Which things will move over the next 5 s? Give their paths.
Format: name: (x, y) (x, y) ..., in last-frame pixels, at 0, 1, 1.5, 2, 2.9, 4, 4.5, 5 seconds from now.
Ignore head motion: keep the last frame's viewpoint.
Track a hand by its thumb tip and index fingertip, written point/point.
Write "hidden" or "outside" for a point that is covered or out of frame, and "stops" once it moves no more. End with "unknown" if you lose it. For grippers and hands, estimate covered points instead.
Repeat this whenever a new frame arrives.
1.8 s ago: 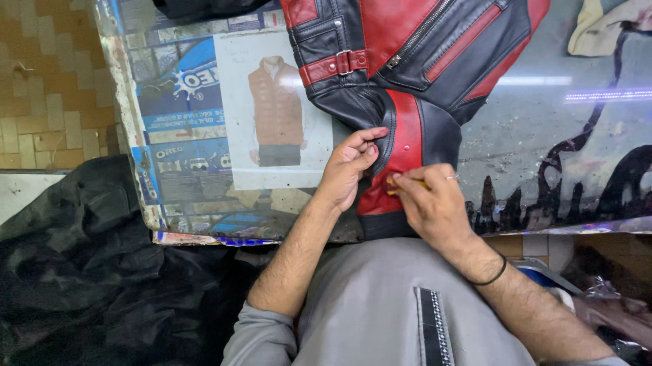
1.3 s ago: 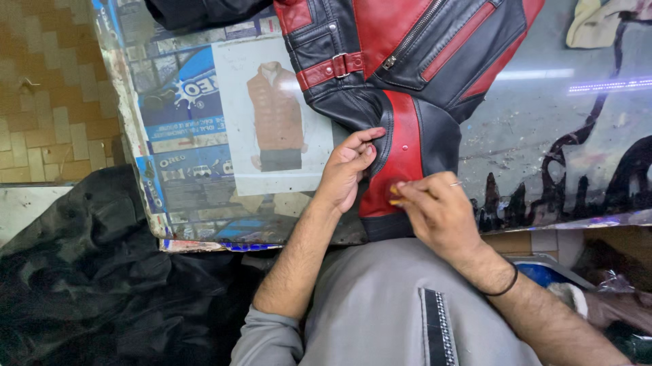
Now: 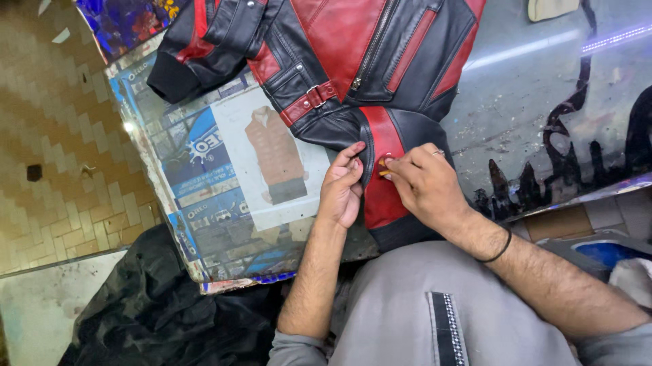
red and black leather jacket: (357, 83) (363, 63) (382, 61) (338, 71) (355, 93) (362, 101) (365, 92) (393, 121)
red-stained yellow sponge: (386, 166) (477, 164) (481, 177) (553, 161) outside outside outside outside
left hand: (362, 163)/(361, 144) (353, 163)/(347, 146) (429, 217)/(387, 198) (412, 224)/(381, 213) (416, 228)/(398, 221) (426, 237)/(408, 230) (431, 229)/(412, 222) (425, 229)/(412, 228)
right hand: (393, 173)/(387, 163) (476, 173)/(479, 153) (480, 188)/(478, 166) (560, 175)/(548, 143) outside outside outside outside

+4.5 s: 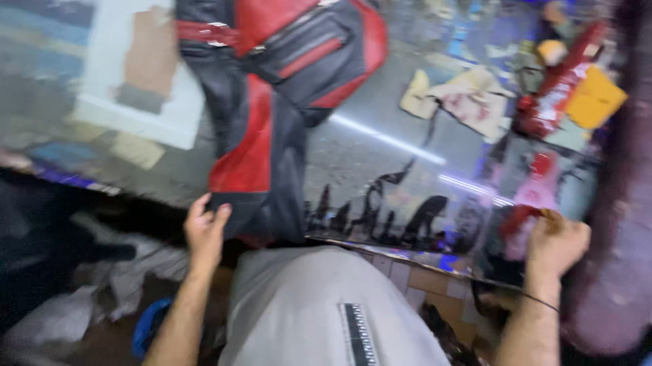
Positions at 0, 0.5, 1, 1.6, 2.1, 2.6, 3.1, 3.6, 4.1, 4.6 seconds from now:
red and black leather jacket: (261, 53) (265, 70) (279, 47) (277, 56) (271, 62) (270, 67) (273, 60) stops
red-stained yellow sponge: (540, 217) (500, 233) (333, 201) (306, 202) (276, 192) (274, 174) (258, 90) (248, 70) (253, 77) (251, 76)
left hand: (225, 210)/(212, 196) (219, 189)/(208, 181) (254, 89)/(246, 86) (258, 86)/(249, 89) (245, 90)/(246, 91) (254, 86)/(250, 97) (252, 94)/(253, 100) (244, 91)/(247, 97) stops
right hand: (539, 225)/(541, 218) (495, 233)/(513, 227) (343, 205)/(341, 185) (311, 209)/(313, 190) (279, 197)/(287, 178) (272, 180)/(288, 162) (266, 106)/(256, 77) (257, 82)/(237, 60) (263, 90)/(240, 67) (260, 90)/(238, 67)

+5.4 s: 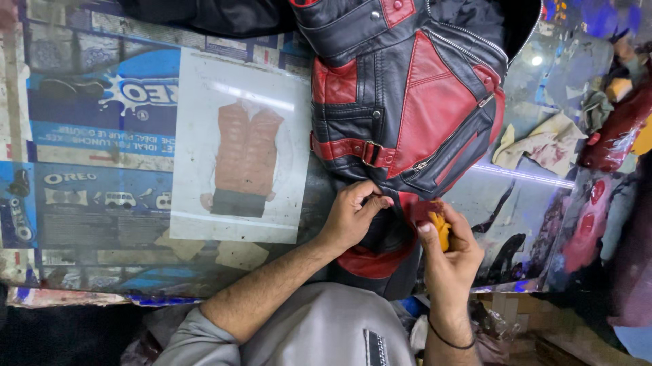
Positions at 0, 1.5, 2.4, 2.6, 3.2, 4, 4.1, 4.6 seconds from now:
red and black leather jacket: (418, 159) (418, 167) (416, 166) (412, 163) (403, 153) stops
red-stained yellow sponge: (432, 223) (422, 218) (421, 219) (429, 224) (435, 216) (418, 203) stops
right hand: (426, 225)/(439, 206) (415, 204)/(424, 213) (414, 204)/(425, 214) (424, 212)/(431, 218) (426, 220)/(446, 205) (418, 210)/(407, 194) (417, 212)/(405, 196) (421, 219)/(409, 201)

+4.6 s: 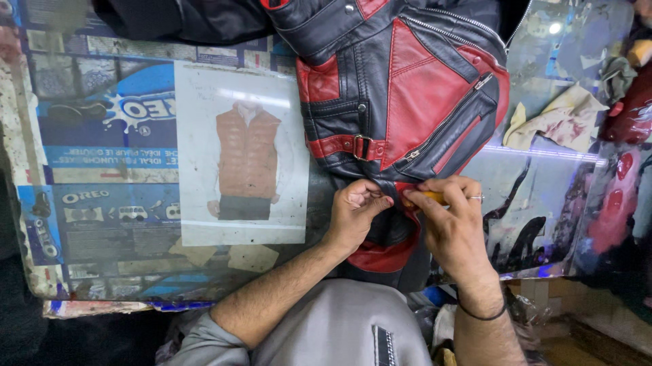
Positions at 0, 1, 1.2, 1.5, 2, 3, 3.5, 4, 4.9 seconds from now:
red and black leather jacket: (411, 149) (409, 140) (411, 141) (405, 142) (408, 153) (431, 156) (437, 155) (427, 141) (444, 164)
red-stained yellow sponge: (424, 198) (447, 200) (445, 212) (460, 227) (468, 251) (482, 246) (477, 245) (470, 242) (472, 254)
left hand: (390, 200)/(387, 196) (388, 192)/(386, 188) (389, 191)/(387, 189) (383, 185)/(383, 186) (393, 182)/(387, 189) (385, 225)/(380, 209) (403, 212)/(402, 201) (398, 202)/(381, 193) (401, 222)/(413, 209)
right hand: (428, 212)/(411, 194) (443, 206)/(462, 186) (443, 222)/(457, 200) (461, 236)/(473, 217) (471, 261)/(481, 247) (488, 255)/(489, 242) (483, 253)/(481, 241) (476, 249)/(474, 239) (480, 263)/(479, 245)

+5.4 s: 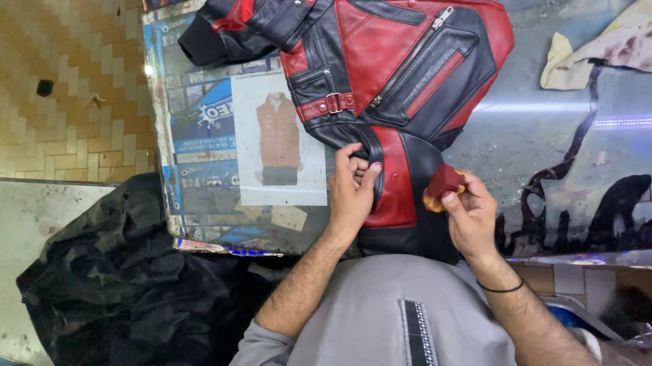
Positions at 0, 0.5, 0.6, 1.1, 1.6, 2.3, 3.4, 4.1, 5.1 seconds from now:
red and black leather jacket: (377, 102) (372, 109) (372, 109) (372, 113) (371, 113) (369, 112) (369, 110) (378, 103) (362, 88)
red-stained yellow sponge: (444, 188) (417, 169) (412, 167) (399, 165) (397, 178) (396, 186) (410, 212) (442, 216) (421, 184)
left hand: (377, 167)/(360, 148) (370, 171)/(359, 151) (370, 172)/(357, 149) (371, 178)/(353, 146) (371, 178)/(352, 146) (368, 177)/(349, 144) (362, 174)/(344, 144) (362, 167)/(319, 135) (345, 179)/(353, 153)
right hand: (444, 193)/(445, 174) (418, 180)/(406, 160) (413, 178)/(398, 160) (401, 173)/(386, 161) (403, 187)/(383, 178) (398, 195)/(381, 182) (419, 220)/(410, 204) (460, 226)/(441, 206) (433, 190)/(426, 173)

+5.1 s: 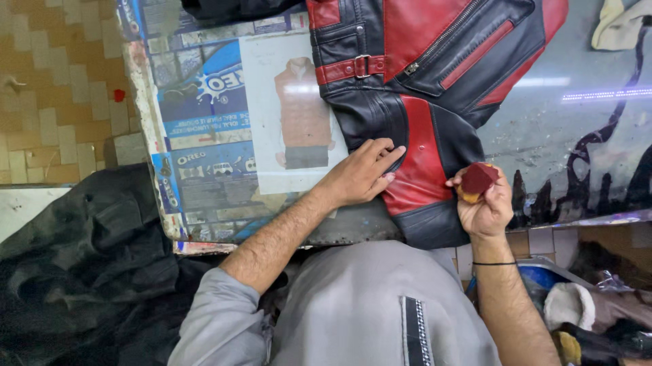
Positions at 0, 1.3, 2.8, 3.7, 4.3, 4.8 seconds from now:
red and black leather jacket: (411, 69) (410, 72) (418, 62) (419, 60) (427, 47) (432, 55)
red-stained yellow sponge: (477, 182) (478, 176) (486, 169) (489, 168) (495, 169) (499, 175)
left hand: (390, 178)/(400, 149) (391, 184)/(398, 161) (388, 178)/(399, 127) (389, 188)/(400, 139) (394, 156)/(398, 143) (362, 141)/(351, 122)
right hand: (494, 190)/(480, 168) (495, 184)/(482, 166) (503, 180)/(489, 159) (506, 176)/(491, 155) (515, 180)/(500, 157) (518, 184)/(501, 156)

